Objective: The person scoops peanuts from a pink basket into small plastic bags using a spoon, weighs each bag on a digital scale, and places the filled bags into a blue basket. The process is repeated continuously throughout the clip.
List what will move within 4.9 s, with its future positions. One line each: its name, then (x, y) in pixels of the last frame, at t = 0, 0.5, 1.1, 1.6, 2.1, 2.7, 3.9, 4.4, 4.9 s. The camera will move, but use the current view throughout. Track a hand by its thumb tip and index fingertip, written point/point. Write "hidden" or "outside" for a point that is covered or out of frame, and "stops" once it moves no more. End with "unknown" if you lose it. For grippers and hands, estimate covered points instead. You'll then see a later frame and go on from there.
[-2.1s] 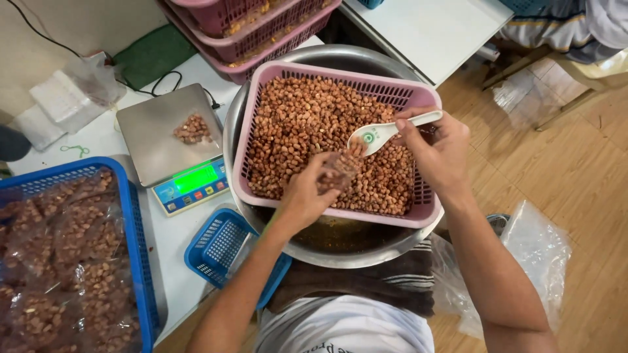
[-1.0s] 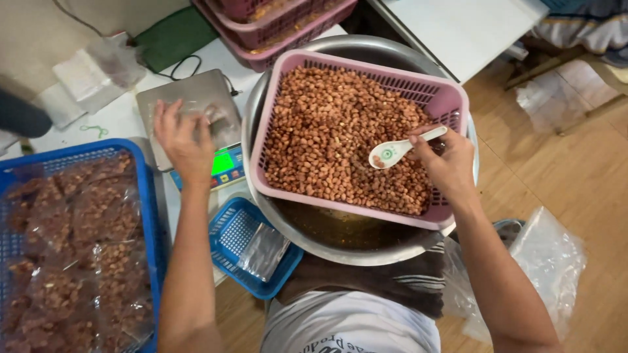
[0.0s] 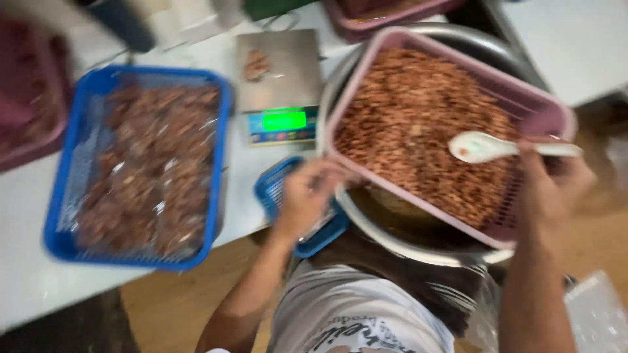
white soup spoon: (502, 148) (488, 165) (463, 145) (465, 154) (481, 132) (509, 128) (484, 157) (502, 123) (463, 156)
small clear peanut bag: (257, 66) (257, 66) (257, 66) (257, 66) (257, 66) (257, 66) (131, 85) hidden hidden
small clear peanut bag: (332, 182) (126, 207) hidden hidden hidden hidden hidden hidden hidden
small clear peanut bag: hidden hidden (303, 205) (359, 164) (431, 157) (441, 162) (307, 54) stops
left hand: (324, 178)/(329, 171) (182, 215)/(155, 198) (303, 198)/(299, 196) (363, 170)/(366, 170) (437, 166)/(437, 153) (451, 172)/(457, 148) (129, 79)/(132, 78) (305, 202)/(290, 188) (294, 186)/(296, 187)
right hand: (525, 140)/(536, 137) (505, 159)/(509, 154) (465, 145)/(461, 141) (475, 148)/(476, 145) (485, 129)/(482, 125) (525, 124)/(528, 120) (494, 151)/(500, 147) (508, 122)/(510, 126) (468, 150)/(468, 149)

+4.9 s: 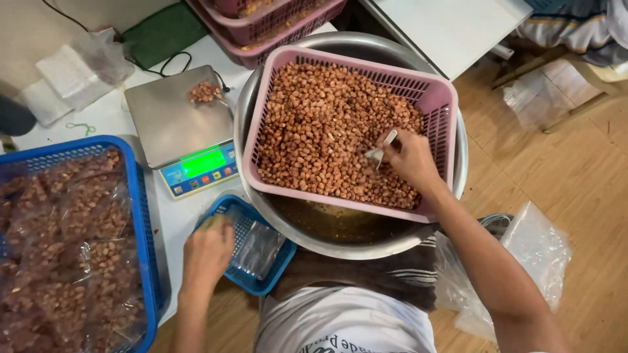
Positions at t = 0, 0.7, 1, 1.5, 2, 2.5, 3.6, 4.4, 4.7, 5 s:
white soup spoon: (380, 150) (376, 129) (382, 129) (384, 146) (375, 165) (397, 120) (387, 149) (403, 111) (371, 142) (379, 153)
small clear peanut bag: (205, 93) (205, 93) (205, 93) (204, 93) (202, 93) (331, 154) (208, 101) stops
small clear peanut bag: (222, 226) (342, 166) (354, 157) (209, 95) (156, 110) (156, 110) (143, 116) hidden hidden hidden
left hand: (231, 229)/(235, 228) (347, 179)/(340, 163) (360, 172)/(357, 150) (210, 88)/(210, 87) (191, 91)/(190, 91) (334, 176)/(330, 130) (154, 116)/(153, 112) (212, 232)/(202, 216) (247, 240)/(237, 239) (252, 254)/(245, 252)
right hand: (382, 144)/(381, 143) (381, 125)/(380, 121) (388, 128)/(383, 127) (387, 143)/(386, 138) (378, 160)/(377, 153) (405, 118)/(404, 116) (397, 144)/(397, 135) (411, 112)/(408, 108) (374, 141)/(373, 139) (380, 150)/(378, 148)

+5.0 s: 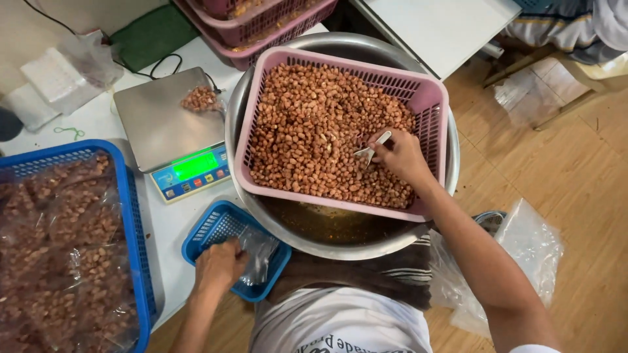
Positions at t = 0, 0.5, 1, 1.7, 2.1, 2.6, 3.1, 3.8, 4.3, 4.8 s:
white soup spoon: (372, 148) (374, 152) (376, 125) (393, 115) (380, 143) (380, 146) (379, 142) (366, 142) (366, 134) (355, 123)
small clear peanut bag: (200, 100) (200, 100) (200, 100) (200, 100) (200, 100) (173, 119) outside hidden hidden hidden
small clear peanut bag: (250, 250) (238, 215) (323, 162) (344, 156) (160, 105) (148, 110) stops
small clear peanut bag: hidden hidden hidden hidden hidden hidden hidden (220, 229) (300, 167) (336, 149)
left hand: (247, 253)/(240, 251) (239, 218)/(238, 213) (326, 172)/(319, 163) (351, 155)/(349, 148) (176, 95)/(176, 94) (138, 105)/(139, 106) (23, 226)/outside (219, 231)/(230, 222) (308, 174)/(302, 170) (347, 163)/(339, 140)
right hand: (373, 146)/(371, 143) (373, 152)/(372, 147) (384, 119)/(382, 113) (400, 110)/(400, 106) (384, 138)/(381, 134) (388, 138)/(387, 133) (387, 132)/(388, 131) (369, 140)/(365, 138) (372, 127)/(372, 125) (356, 126)/(355, 123)

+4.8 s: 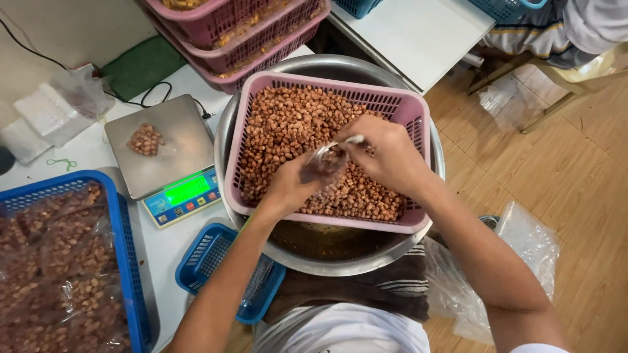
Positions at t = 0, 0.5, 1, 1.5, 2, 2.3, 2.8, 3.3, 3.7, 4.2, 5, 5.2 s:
white soup spoon: (341, 144) (378, 122) (367, 157) (356, 158) (367, 143) (382, 136) (383, 147) (377, 151) (357, 160) (351, 146) (367, 138) (364, 156)
small clear peanut bag: (146, 140) (146, 140) (146, 140) (162, 159) (324, 180) (301, 188) hidden hidden hidden hidden hidden hidden
small clear peanut bag: (325, 169) (329, 173) (191, 125) stops
small clear peanut bag: hidden hidden hidden hidden hidden hidden hidden (237, 267) (251, 216) (296, 183) (314, 182) (192, 130)
left hand: (337, 182)/(329, 159) (330, 168)/(331, 161) (197, 138)/(188, 129) (145, 142)/(147, 139) (325, 202)/(328, 156) (305, 176)/(308, 178) (156, 204)/(144, 202) (236, 257)/(232, 260) (257, 221)/(263, 216) (306, 193)/(301, 182) (323, 179)/(320, 174) (214, 121)/(206, 117)
right hand: (343, 147)/(341, 144) (382, 123)/(381, 118) (370, 153)/(367, 148) (364, 152)/(362, 145) (376, 139)/(377, 136) (395, 126)/(396, 126) (393, 138)/(391, 136) (380, 151)/(378, 149) (360, 159)/(358, 156) (358, 139)/(356, 136) (372, 137)/(369, 134) (366, 152)/(363, 148)

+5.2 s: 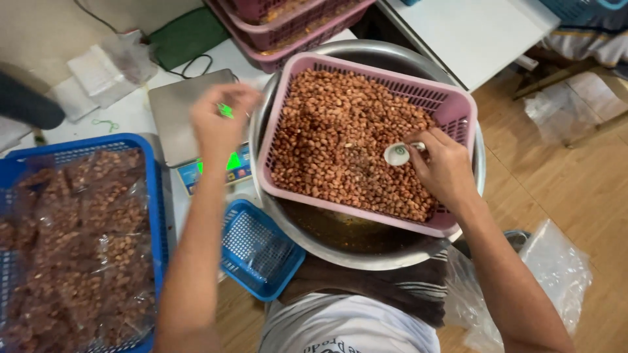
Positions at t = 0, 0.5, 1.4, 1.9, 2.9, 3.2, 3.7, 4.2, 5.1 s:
white soup spoon: (404, 151) (389, 165) (437, 133) (445, 127) (406, 155) (373, 148) (350, 152) (379, 140) (429, 160)
small clear peanut bag: (230, 98) (230, 98) (367, 164) (370, 167) (223, 96) stops
small clear peanut bag: (237, 104) (196, 107) (190, 108) (190, 108) (188, 104) (222, 138) (332, 181) (341, 172) (109, 236)
left hand: (257, 98)/(250, 93) (222, 105)/(218, 105) (363, 188)/(372, 143) (365, 191)/(371, 149) (188, 116)/(183, 115) (192, 122)/(206, 121) (339, 197)/(331, 144) (345, 192)/(342, 144) (122, 228)/(118, 218)
right hand: (407, 147)/(406, 142) (394, 162)/(392, 157) (449, 125)/(450, 120) (460, 120)/(461, 117) (413, 150)/(414, 146) (382, 142)/(381, 137) (357, 144)/(353, 139) (373, 142)/(372, 141) (413, 151)/(411, 138)

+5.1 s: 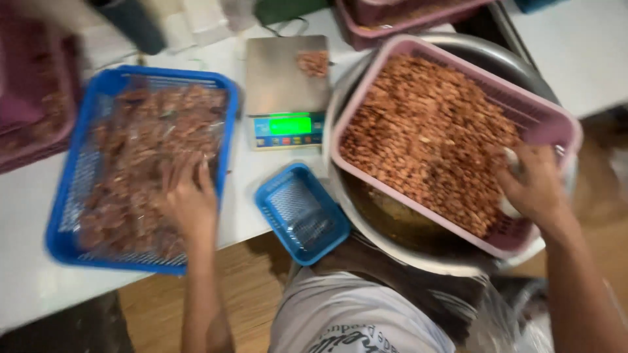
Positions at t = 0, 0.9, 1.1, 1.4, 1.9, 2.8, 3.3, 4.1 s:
white soup spoon: (509, 179) (494, 133) (510, 126) (515, 148) (472, 160) (482, 141) (494, 155) (528, 135)
small clear peanut bag: hidden hidden hidden (304, 214) (297, 200) (436, 169) (444, 168) (449, 169)
left hand: (203, 164)/(200, 154) (309, 218)/(296, 198) (300, 213)/(298, 200) (304, 215)/(297, 206) (295, 200)/(305, 199) (444, 172)/(439, 152) (446, 182)/(454, 150) (446, 183)/(458, 154)
right hand: (495, 166)/(495, 152) (512, 125)/(514, 127) (526, 121)/(526, 125) (530, 131)/(537, 135) (475, 162)/(470, 164) (487, 140)/(484, 138) (502, 150)/(503, 149) (545, 129)/(548, 124)

